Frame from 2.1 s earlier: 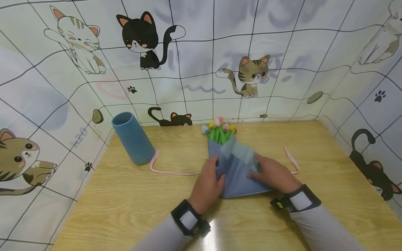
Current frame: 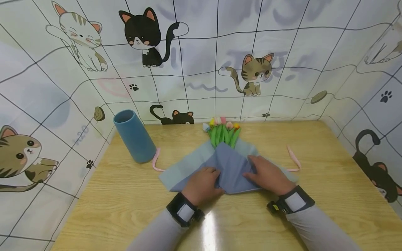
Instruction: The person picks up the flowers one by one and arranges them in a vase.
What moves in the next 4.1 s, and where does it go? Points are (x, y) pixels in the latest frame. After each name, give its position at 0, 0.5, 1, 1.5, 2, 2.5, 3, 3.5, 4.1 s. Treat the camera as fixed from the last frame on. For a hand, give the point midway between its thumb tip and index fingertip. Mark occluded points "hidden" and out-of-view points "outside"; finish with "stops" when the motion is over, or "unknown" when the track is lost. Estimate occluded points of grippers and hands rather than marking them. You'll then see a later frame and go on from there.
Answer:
blue wrapping paper: (230, 171) (230, 171) (231, 171) (230, 171) (229, 171) (230, 174) (230, 179) (231, 187) (231, 186)
left hand: (224, 182) (225, 181) (220, 177) (209, 168) (200, 162) (202, 177) (205, 188) (208, 193) (208, 190)
right hand: (250, 165) (251, 165) (253, 165) (258, 170) (265, 171) (268, 178) (265, 187) (259, 189) (258, 185)

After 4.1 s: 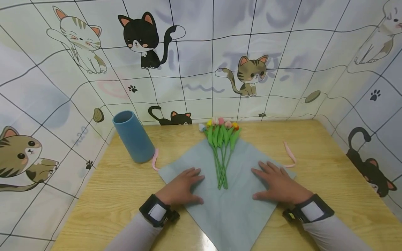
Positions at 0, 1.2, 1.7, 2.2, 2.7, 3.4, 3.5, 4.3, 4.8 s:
left hand: (206, 189) (207, 178) (209, 176) (209, 174) (210, 173) (210, 173) (210, 173) (159, 127) (129, 129)
right hand: (255, 183) (255, 175) (257, 170) unknown

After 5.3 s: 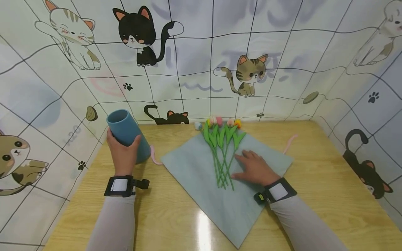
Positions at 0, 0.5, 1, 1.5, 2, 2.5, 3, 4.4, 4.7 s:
blue wrapping paper: (228, 180) (228, 180) (231, 181) (236, 181) (241, 182) (247, 182) (254, 181) (260, 179) (260, 179)
blue vase: (129, 136) (130, 137) (135, 141) (149, 143) (157, 145) (159, 146) (166, 147) (179, 152) (179, 152)
white-blue tulip: (212, 147) (212, 147) (214, 148) (218, 148) (221, 149) (229, 149) (236, 147) stops
pale pink tulip: (218, 145) (218, 145) (220, 146) (224, 146) (226, 147) (234, 147) (241, 147) (239, 139) (239, 139)
bunch of colorful tulips: (225, 145) (225, 145) (227, 146) (232, 146) (234, 147) (242, 147) (250, 146) (253, 143) (253, 143)
left hand: (126, 130) (128, 131) (133, 135) (148, 139) (155, 141) (158, 142) (165, 144) (179, 149) (179, 149)
right hand: (236, 166) (236, 166) (239, 166) (244, 167) (247, 168) (255, 169) (262, 169) (267, 165) (267, 153)

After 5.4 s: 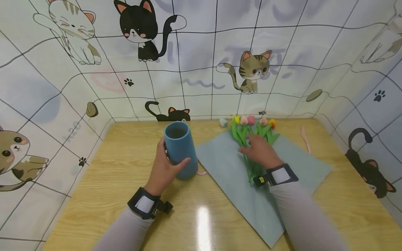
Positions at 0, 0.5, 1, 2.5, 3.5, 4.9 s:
white-blue tulip: (241, 144) (241, 144) (241, 144) (246, 130) (252, 119) (221, 90)
right hand: (245, 143) (242, 147) (243, 148) (249, 131) (250, 121) (219, 91)

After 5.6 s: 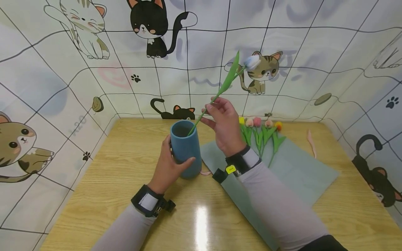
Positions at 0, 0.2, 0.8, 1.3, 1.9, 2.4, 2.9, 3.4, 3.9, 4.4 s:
white-blue tulip: (219, 95) (218, 96) (213, 93) (202, 95) (195, 122) (193, 126) stops
right hand: (212, 102) (209, 105) (201, 111) (196, 119) (194, 122) (196, 123) (199, 126) (218, 128) (244, 128) (253, 133)

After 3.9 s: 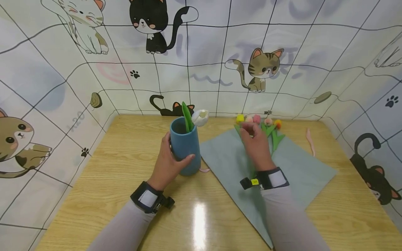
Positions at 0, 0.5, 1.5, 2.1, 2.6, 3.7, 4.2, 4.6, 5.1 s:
pale pink tulip: (249, 121) (249, 121) (249, 121) (253, 142) (254, 143) (271, 128) (279, 126) stops
right hand: (244, 126) (253, 131) (253, 143) (253, 147) (253, 148) (261, 132) (267, 129) (269, 128) (274, 125)

